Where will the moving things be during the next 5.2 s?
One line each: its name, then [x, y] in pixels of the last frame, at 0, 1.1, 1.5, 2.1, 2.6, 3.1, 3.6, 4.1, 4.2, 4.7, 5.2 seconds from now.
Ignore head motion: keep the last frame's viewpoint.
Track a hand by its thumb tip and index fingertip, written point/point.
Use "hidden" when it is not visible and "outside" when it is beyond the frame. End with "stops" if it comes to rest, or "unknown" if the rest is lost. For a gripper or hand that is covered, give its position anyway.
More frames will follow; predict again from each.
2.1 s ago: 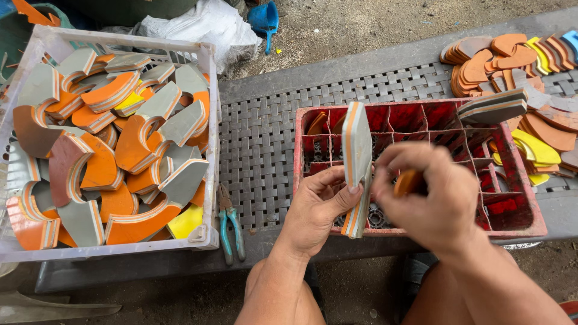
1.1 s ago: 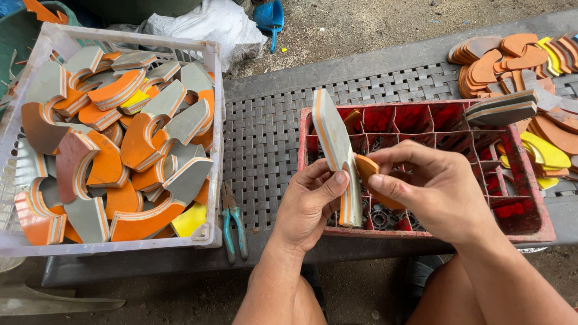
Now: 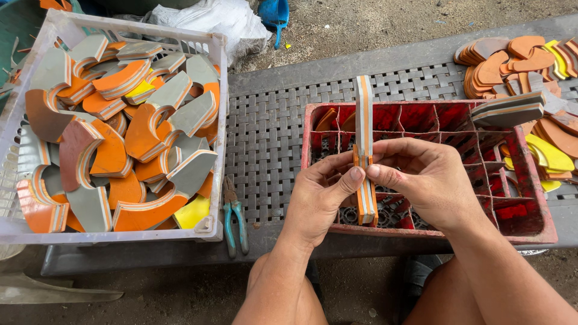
grey laminated knife-shaped blank: [365, 144] [377, 151] [379, 154] [352, 141] [352, 142] [351, 144] [366, 145] [363, 154] [355, 156] [370, 143] [385, 128]
orange curved handle piece: [372, 188] [371, 191] [372, 188] [361, 175] [361, 177] [359, 180] [371, 187] [372, 197] [373, 191] [374, 184] [377, 169]
left hand: [358, 171]/[362, 157] [366, 179]/[360, 151] [372, 192]/[366, 147] [356, 179]/[354, 143] [356, 183]/[356, 146] [355, 185]/[353, 148] [365, 185]/[360, 151] [365, 200]/[363, 147] [367, 193]/[368, 162] [366, 191]/[374, 181] [388, 208]/[372, 154]
right hand: [373, 169]/[372, 153] [370, 172]/[366, 154] [374, 172]/[373, 151] [363, 227]/[361, 128] [363, 223]/[358, 134] [359, 226]/[357, 137] [363, 168]/[363, 157] [382, 170]/[375, 160] [381, 167]/[380, 156] [400, 165]/[397, 166] [388, 164]/[405, 163]

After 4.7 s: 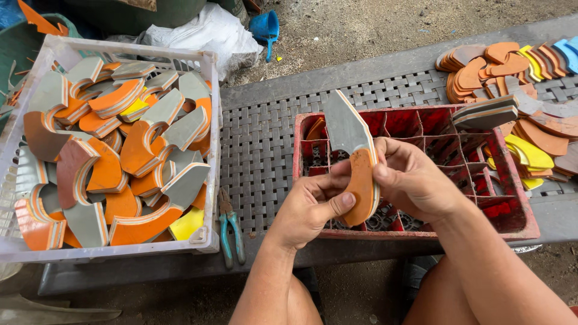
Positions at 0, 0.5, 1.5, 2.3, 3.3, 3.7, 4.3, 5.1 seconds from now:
grey laminated knife-shaped blank: [354, 149] [368, 135] [370, 137] [368, 132] [372, 135] [380, 131] [372, 174] [387, 181]
orange curved handle piece: [360, 188] [362, 174] [363, 176] [359, 169] [367, 175] [370, 172] [379, 211] [386, 215]
left hand: [353, 195]/[361, 185] [374, 210]/[357, 159] [376, 206]/[358, 173] [367, 199]/[348, 162] [366, 192]/[357, 177] [373, 185]/[358, 180] [351, 169]/[385, 196] [363, 176]/[386, 191]
right hand: [382, 168]/[381, 169] [372, 168]/[388, 166] [366, 165]/[385, 168] [364, 166]/[383, 159] [390, 165]/[374, 129] [383, 145]/[371, 139] [393, 150]/[358, 181] [438, 136]/[371, 166]

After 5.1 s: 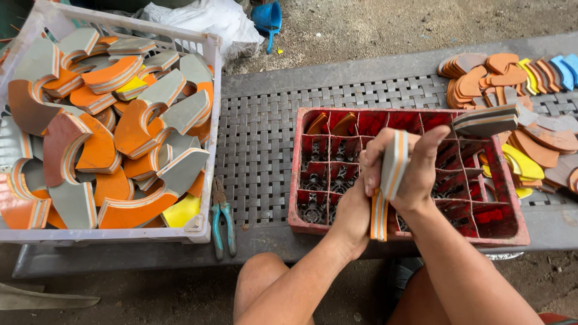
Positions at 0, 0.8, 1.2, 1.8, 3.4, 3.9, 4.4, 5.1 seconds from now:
grey laminated knife-shaped blank: [388, 181] [228, 95] [103, 66] [179, 74] [281, 88] outside [44, 38] [105, 85]
orange curved handle piece: [385, 215] [198, 111] [111, 80] [100, 99] stops
grey laminated knife-shaped blank: [487, 125] [487, 125] [487, 125] [492, 120] hidden hidden [516, 165] [341, 190]
pale grey knife-shaped blank: [485, 114] [485, 114] [485, 114] [486, 111] [526, 150] stops
left hand: [364, 175]/[386, 191] [214, 118]/[186, 104] [142, 82]/[94, 59] [350, 196]/[338, 191] [270, 99]/[265, 78] [144, 32]/[140, 28] [61, 37]/[26, 17] [343, 197]/[341, 188]
right hand: [448, 138]/[375, 165] [433, 113]/[421, 130] [532, 91]/[528, 99] [488, 114]/[505, 127] unknown

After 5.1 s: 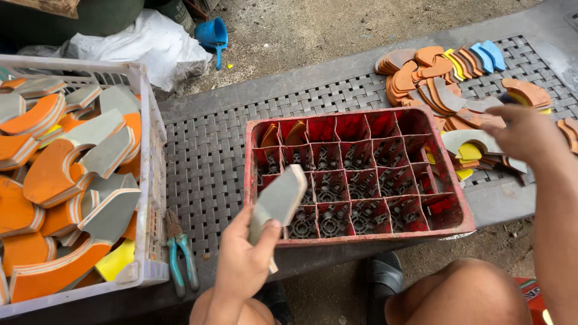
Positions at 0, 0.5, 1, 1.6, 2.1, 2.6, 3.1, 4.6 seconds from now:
grey laminated knife-shaped blank: [275, 209] [251, 192] [211, 174] [207, 177] [209, 178] [255, 193] [248, 192] [251, 191]
pale grey knife-shaped blank: [479, 143] [412, 139] [342, 198] stops
orange curved handle piece: hidden hidden hidden hidden [252, 136] [284, 186] [270, 219] [261, 218]
left hand: [279, 216]/[279, 206] [250, 206]/[243, 200] [212, 190]/[221, 189] [206, 190]/[218, 188] [206, 192]/[216, 186] [251, 202]/[273, 189] [244, 210]/[258, 176] [236, 208]/[258, 182]
right hand: [481, 125]/[489, 109] [432, 150]/[433, 133] [298, 130]/[298, 126] [260, 135]/[261, 137] [268, 127]/[261, 120] [285, 196]/[280, 165] [266, 219]/[268, 195] [257, 217]/[259, 197]

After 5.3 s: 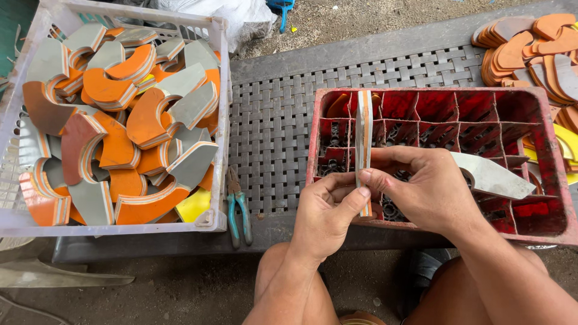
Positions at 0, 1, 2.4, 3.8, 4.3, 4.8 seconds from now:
grey laminated knife-shaped blank: [364, 149] [333, 148] [350, 145] [380, 131] [371, 137] [374, 148]
orange curved handle piece: [369, 185] [358, 186] [379, 172] [366, 177] hidden hidden
left hand: [364, 190]/[367, 175] [350, 186]/[365, 176] [371, 203]/[377, 182] [375, 205]/[363, 156] [361, 182]/[358, 171] [360, 187]/[363, 181]
right hand: [366, 175]/[368, 158] [364, 227]/[349, 142] [366, 175]/[383, 150] [379, 167]/[399, 161] [364, 165]/[381, 159] [359, 164]/[357, 159]

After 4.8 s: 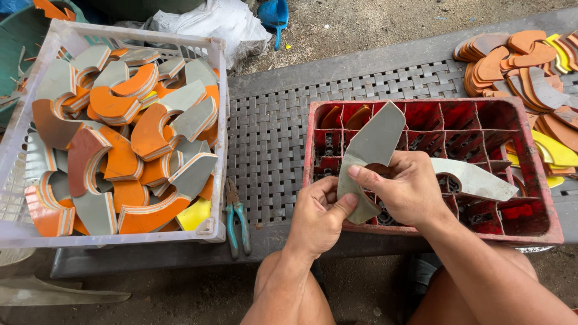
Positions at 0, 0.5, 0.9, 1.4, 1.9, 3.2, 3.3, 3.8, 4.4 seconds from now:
grey laminated knife-shaped blank: [368, 158] [282, 147] [259, 149] [254, 155] [339, 156] [396, 146] [396, 147] [368, 161] [367, 161]
orange curved handle piece: hidden hidden hidden hidden hidden [386, 189] [387, 191] [367, 199] [367, 199]
orange curved handle piece: [330, 116] [330, 116] [320, 121] [314, 120] [341, 194] [341, 179] [341, 181] [349, 184] [350, 185]
left hand: [355, 195]/[358, 190] [271, 178]/[279, 174] [238, 185]/[257, 176] [242, 187]/[254, 176] [323, 191]/[325, 173] [347, 187]/[346, 178] [347, 185]/[345, 176] [357, 190]/[351, 183] [358, 190]/[353, 184]
right hand: [354, 173]/[352, 169] [363, 114]/[359, 108] [336, 112]/[334, 111] [347, 113]/[348, 110] [354, 169]/[354, 161] [380, 165]/[375, 147] [379, 165]/[373, 148] [361, 179]/[354, 160] [358, 178]/[353, 164]

